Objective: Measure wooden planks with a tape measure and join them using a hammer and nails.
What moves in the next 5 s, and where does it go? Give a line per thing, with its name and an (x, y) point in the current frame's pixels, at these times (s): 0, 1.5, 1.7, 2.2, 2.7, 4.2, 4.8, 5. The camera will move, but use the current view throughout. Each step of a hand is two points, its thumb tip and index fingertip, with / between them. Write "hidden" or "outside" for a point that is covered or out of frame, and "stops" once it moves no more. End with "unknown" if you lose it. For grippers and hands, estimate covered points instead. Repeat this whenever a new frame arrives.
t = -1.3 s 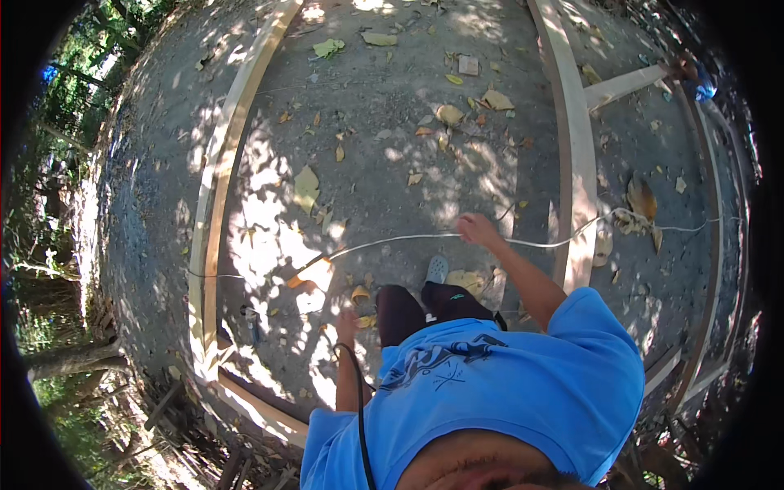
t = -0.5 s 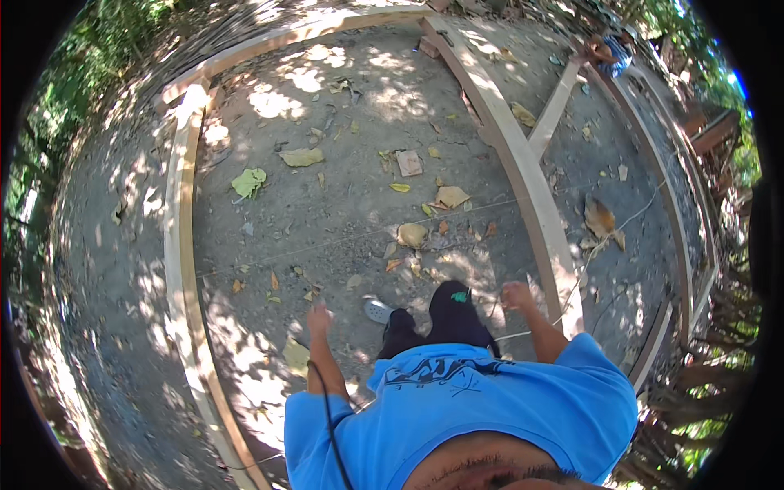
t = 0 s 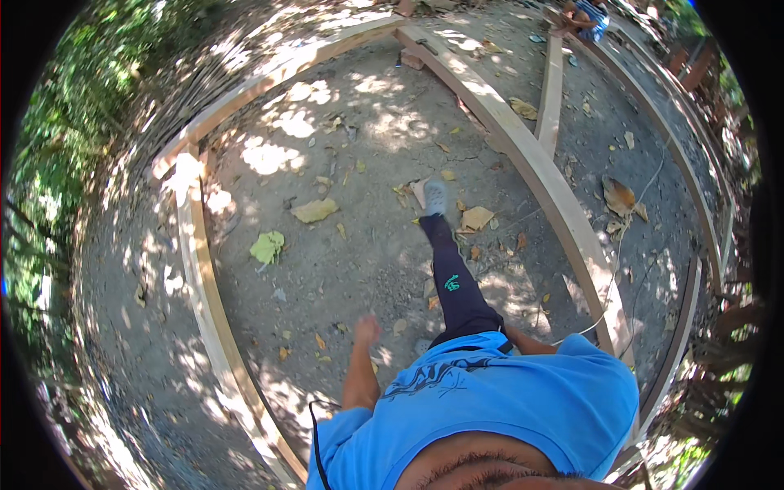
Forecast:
short sledge hammer with wooden handle: (428, 48) (428, 48) (428, 48) (428, 48) (428, 48) (428, 52) (421, 41) (426, 22)
pale notched wooden plank: (270, 76) (270, 76) (270, 76) (270, 76) (270, 76) (368, 18) (361, 28) (364, 27)
left hand: (372, 315)/(375, 323) (346, 137)/(340, 139) (332, 115)/(327, 119) (338, 116)/(336, 122) (306, 69)/(306, 75) (384, 22)/(382, 25) stops
right hand: (492, 331)/(493, 330) (348, 223)/(344, 229) (320, 197)/(313, 203) (401, 155)/(394, 163) (412, 87)/(414, 92) (431, 58)/(439, 58) (421, 46)/(426, 47) (428, 26)/(430, 28)

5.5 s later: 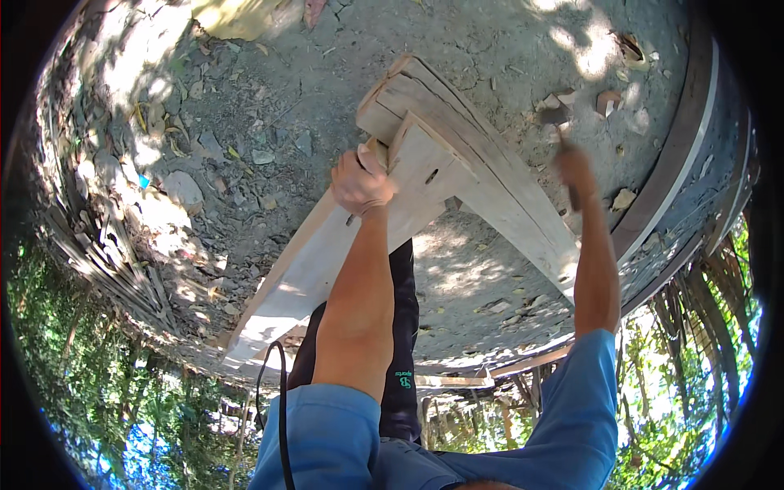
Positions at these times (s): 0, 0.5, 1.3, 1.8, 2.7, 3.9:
short sledge hammer with wooden handle: (562, 141) (542, 161) (540, 157) (556, 142) (517, 219) (513, 217)
pale notched wooden plank: (314, 255) (312, 259) (319, 258) (315, 261) (329, 246) (349, 231)
left hand: (365, 148)/(364, 162) (365, 147)/(365, 160) (363, 148)/(364, 158) (363, 147)/(365, 159) (362, 141)/(363, 156) (423, 328)/(420, 322)
right hand: (554, 157)/(562, 163) (552, 178)/(559, 185) (552, 178)/(557, 179) (562, 161)/(569, 171) (512, 242)/(527, 227) (558, 294)/(559, 287)

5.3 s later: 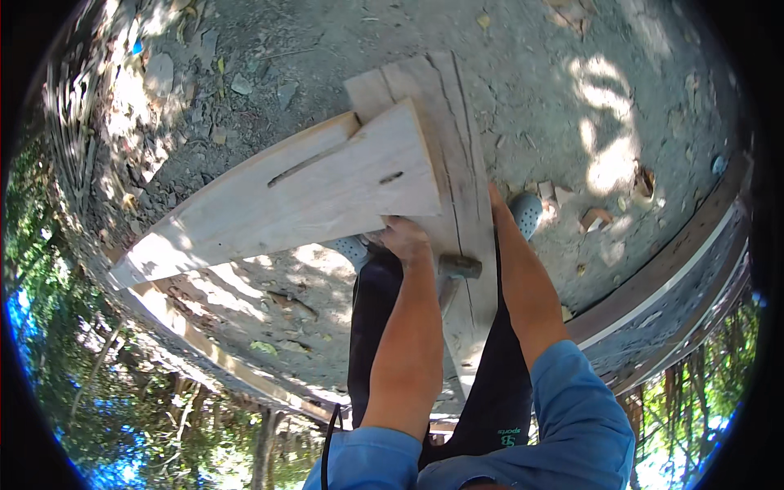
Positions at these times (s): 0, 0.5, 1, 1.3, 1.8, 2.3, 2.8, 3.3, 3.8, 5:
long thick cracked wooden beam: (466, 251) (489, 246) (485, 243) (483, 246) (467, 263) (421, 246) (431, 269) (414, 269) (412, 268) (427, 257)
small wooden shim block: (546, 191) (546, 191) (546, 191) (546, 191) (546, 191) (546, 191) (546, 191) (544, 189) (534, 181) (508, 262)
left hand: (379, 213)/(385, 216) (397, 206)/(403, 214) (391, 203)/(402, 215) (388, 201)/(400, 216) (383, 208)/(392, 219) (366, 216)/(364, 217) (358, 207)/(369, 196) (348, 209)/(354, 201) (346, 210)/(348, 206) (366, 202)/(369, 204)
right hand: (479, 166)/(462, 173) (493, 175)/(478, 182) (493, 177)/(476, 183) (485, 170)/(470, 177) (480, 168)/(463, 175) (470, 168)/(460, 190) (467, 167)/(450, 189) (535, 186)/(537, 198) (525, 183)/(532, 188) (508, 265)/(504, 260)

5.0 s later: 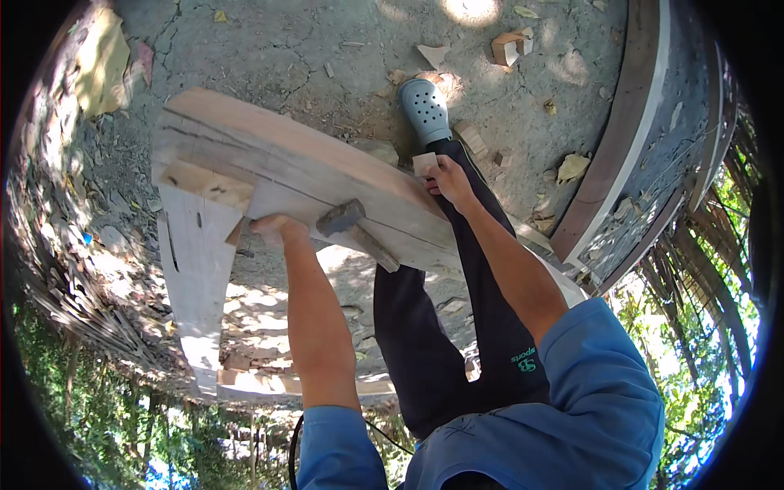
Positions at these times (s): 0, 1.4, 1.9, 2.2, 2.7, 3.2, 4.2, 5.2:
short sledge hammer with wooden handle: (355, 230) (355, 230) (355, 230) (355, 230) (355, 230) (355, 230) (357, 231) (416, 179)
long thick cracked wooden beam: (374, 208) (389, 217) (389, 214) (389, 216) (389, 214) (391, 218) (397, 194) (397, 194)
small wooden shim block: (425, 164) (393, 153) (392, 155) (390, 155) (390, 158) hidden hidden hidden
left hand: (251, 221)/(268, 215) (447, 181)/(442, 175) (445, 197)/(438, 190) (444, 201)/(438, 195) (447, 202)/(440, 195) (448, 197)/(440, 190) (387, 257)/(395, 257) (192, 231)/(171, 241)
right hand: (430, 166)/(426, 164) (399, 152)/(395, 146) (395, 157)/(390, 148) (393, 157)/(389, 148) (392, 159)/(387, 150) (388, 163)/(384, 154) (416, 150)/(425, 152) (424, 206)/(434, 198)

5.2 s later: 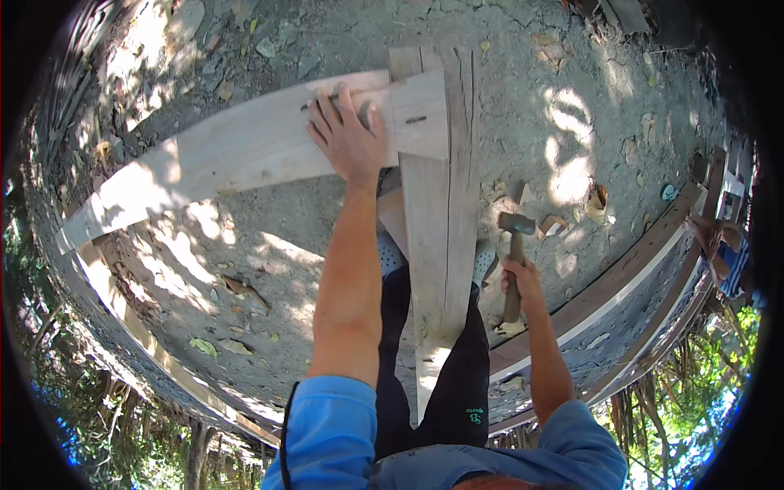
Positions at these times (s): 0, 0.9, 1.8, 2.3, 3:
short sledge hammer with wooden handle: (516, 247) (525, 219) (546, 201) (495, 207) (537, 205)
right hand: (505, 265)/(508, 265) (514, 238)/(519, 239) (523, 211)/(523, 218) (502, 222)/(505, 229) (516, 210)/(518, 217)

